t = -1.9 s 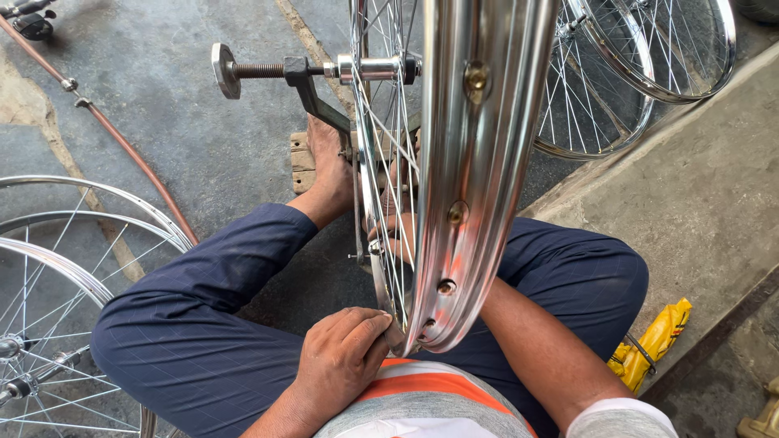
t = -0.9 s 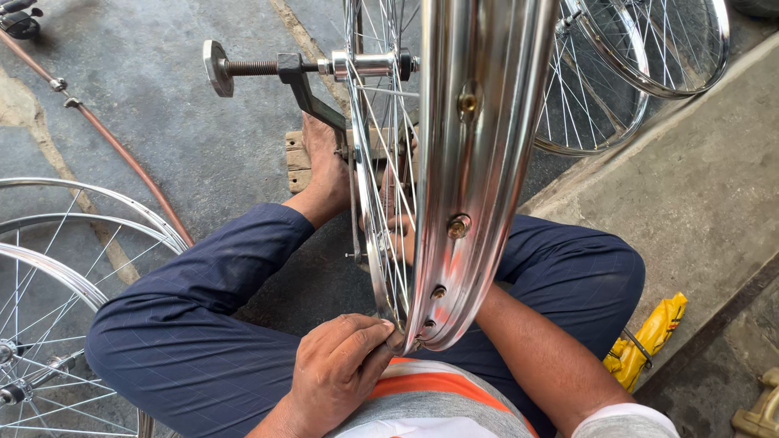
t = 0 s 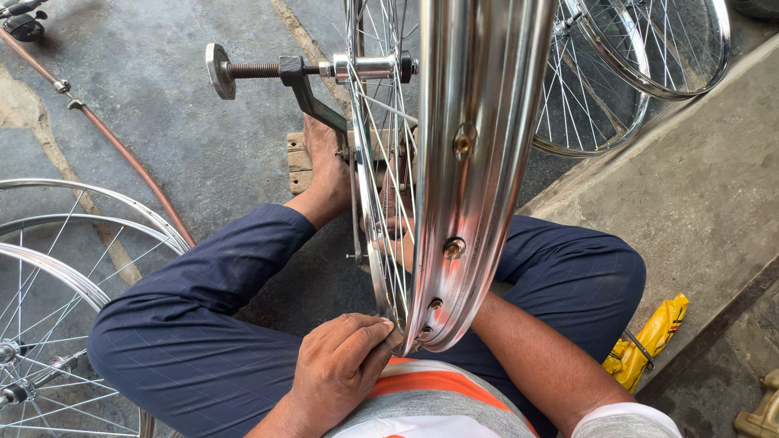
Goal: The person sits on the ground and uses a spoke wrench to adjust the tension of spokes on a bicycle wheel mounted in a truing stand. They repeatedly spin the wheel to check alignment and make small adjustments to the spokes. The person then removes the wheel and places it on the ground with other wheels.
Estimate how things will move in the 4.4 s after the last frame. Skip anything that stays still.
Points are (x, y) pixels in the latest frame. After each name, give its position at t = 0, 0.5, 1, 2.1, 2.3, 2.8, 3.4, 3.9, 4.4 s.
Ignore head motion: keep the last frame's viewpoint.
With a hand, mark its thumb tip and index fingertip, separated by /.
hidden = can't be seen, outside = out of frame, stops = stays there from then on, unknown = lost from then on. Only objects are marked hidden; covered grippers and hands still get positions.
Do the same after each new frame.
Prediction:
small metal spoke wrench: (379, 241) (377, 234) (375, 233) (374, 240) (372, 239) (372, 238) (382, 226) stops
left hand: (400, 344)/(388, 330) (383, 321)/(378, 297) (381, 321)/(380, 303) (386, 334)/(380, 318) (385, 333)/(379, 317) (388, 333)/(380, 320) (387, 334)/(381, 325) (384, 333)/(380, 325) (392, 336)/(383, 323)
right hand: (390, 237)/(397, 225) (378, 240)/(381, 231) (377, 236)/(375, 228) (381, 244)/(362, 237) (372, 248)/(361, 236) (367, 250)/(373, 234) (392, 230)/(389, 217) (378, 236)/(382, 221) (370, 235)/(378, 226)

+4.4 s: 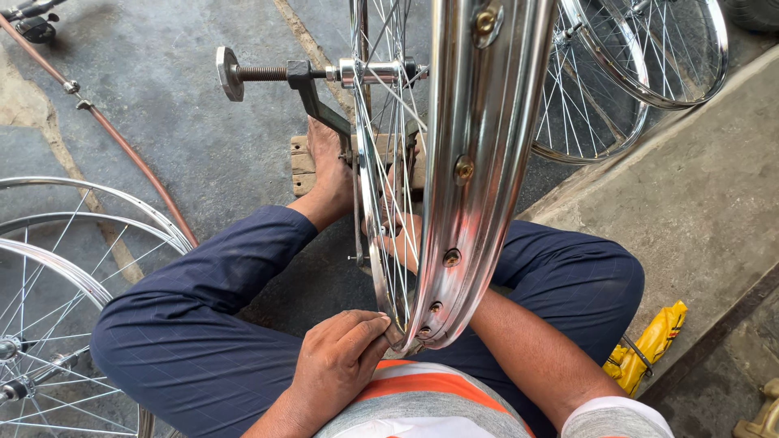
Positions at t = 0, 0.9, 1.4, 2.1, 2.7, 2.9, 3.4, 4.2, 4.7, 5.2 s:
small metal spoke wrench: (386, 232) (395, 218) (393, 217) (397, 217) (390, 238) (387, 242) (383, 248) (380, 252) (381, 243) (374, 239)
left hand: (394, 337)/(386, 324) (390, 342)/(382, 330) (379, 325)/(376, 298) (387, 327)/(382, 311) (385, 326)/(382, 310) (385, 327)/(382, 311) (385, 329)/(383, 312) (391, 334)/(386, 317) stops
right hand: (373, 239)/(382, 230) (392, 234)/(384, 224) (401, 240)/(394, 230) (403, 236)/(397, 227) (395, 256)/(388, 246) (387, 258)/(380, 248) (379, 261)/(372, 252) (415, 235)/(412, 225) (410, 236)/(406, 227) (389, 241)/(383, 231)

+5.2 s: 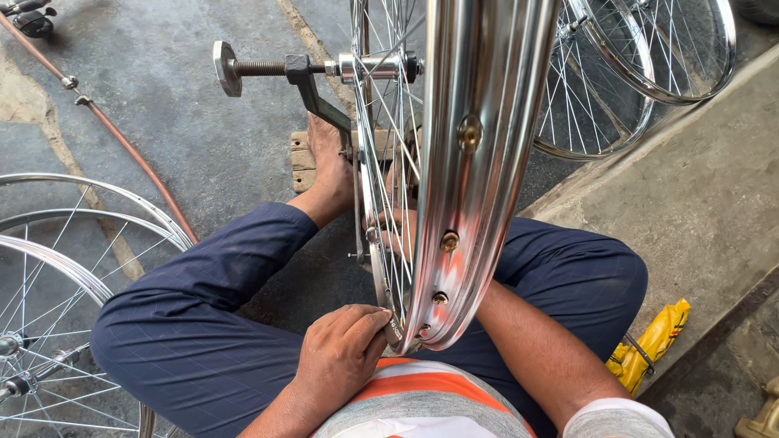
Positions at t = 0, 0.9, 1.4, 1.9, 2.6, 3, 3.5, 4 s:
right hand: (388, 237)/(382, 227) (365, 242)/(371, 228) (401, 239)/(406, 231) (399, 242)/(404, 234) (391, 239)/(395, 232) (373, 240)/(372, 234) (391, 237)/(390, 234) (380, 246)/(368, 236)

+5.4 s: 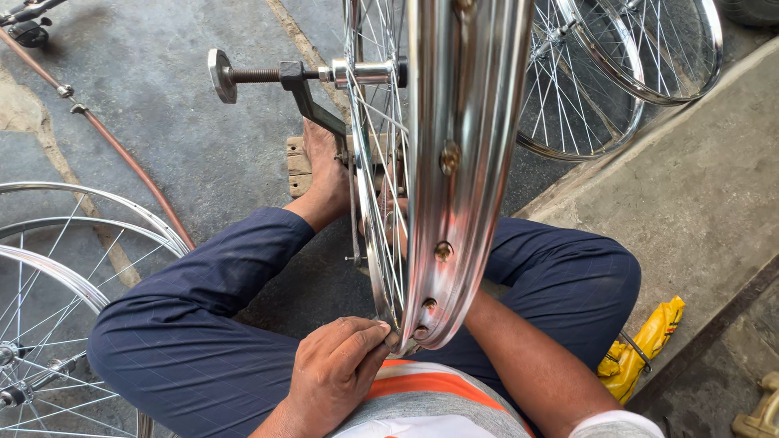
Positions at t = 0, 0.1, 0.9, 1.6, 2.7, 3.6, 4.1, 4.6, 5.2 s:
chrome spoked bicycle wheel: (433, 152) (425, 152) (433, 153) (407, 87) (395, 87) (393, 84) (393, 77) (395, 81) (398, 99)
left hand: (394, 343)/(382, 334) (394, 343)/(384, 334) (396, 344)/(386, 335) (375, 261)/(364, 242) (301, 130)/(311, 136) (353, 144)/(303, 129) (320, 130)/(304, 140) (382, 165)/(403, 124) (361, 267)/(371, 254)
right hand: (389, 243)/(393, 235) (397, 240)/(402, 234) (399, 237)/(404, 236) (404, 213)/(409, 217) (422, 111)/(422, 113) (422, 93)/(422, 97) (420, 74)/(415, 78) (425, 67)/(420, 81) (420, 107)/(422, 103)

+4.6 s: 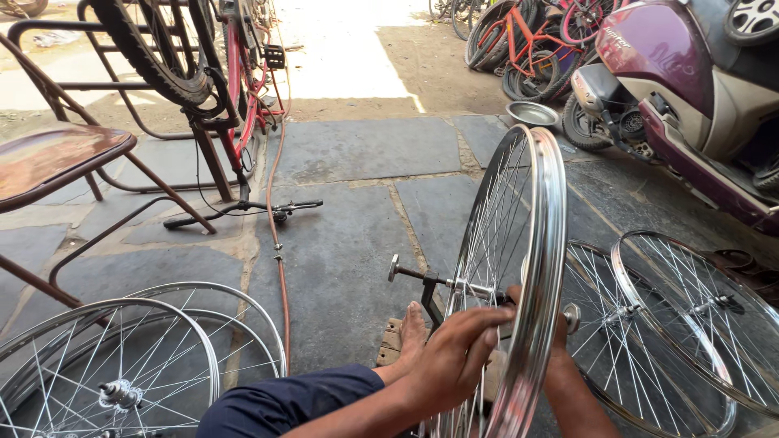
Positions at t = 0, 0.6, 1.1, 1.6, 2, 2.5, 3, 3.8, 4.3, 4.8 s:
chrome spoked bicycle wheel: (502, 292) (497, 306) (491, 298) (489, 293) (486, 291) (488, 297) (495, 298) (531, 298) (531, 301) (521, 299)
truing stand clamp screw with metal knob: (394, 268) (394, 268) (394, 268) (394, 268) (394, 268) (394, 268) (394, 268) (394, 268) (398, 293) (413, 284)
left hand: (491, 336)/(507, 317) outside/(442, 435) (410, 425)/(408, 415) (410, 424)/(406, 435) (406, 409)/outside (404, 424)/(400, 421) outside (432, 294)/(428, 267) (409, 280)/(408, 294) (417, 261)/(416, 264)
right hand: (522, 290)/(516, 298) (513, 317)/(515, 315) (511, 308)/(513, 308) outside/(474, 433) outside (477, 427)/outside (504, 383)/(491, 380) (568, 312)/(564, 315) (589, 258)/(579, 264) (588, 303)/(588, 314)

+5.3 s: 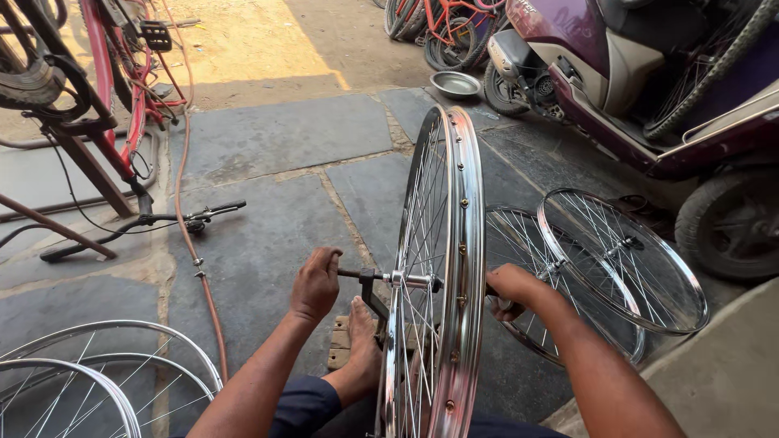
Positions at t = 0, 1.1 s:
right hand: (486, 267)/(486, 291) (482, 289)/(488, 276)

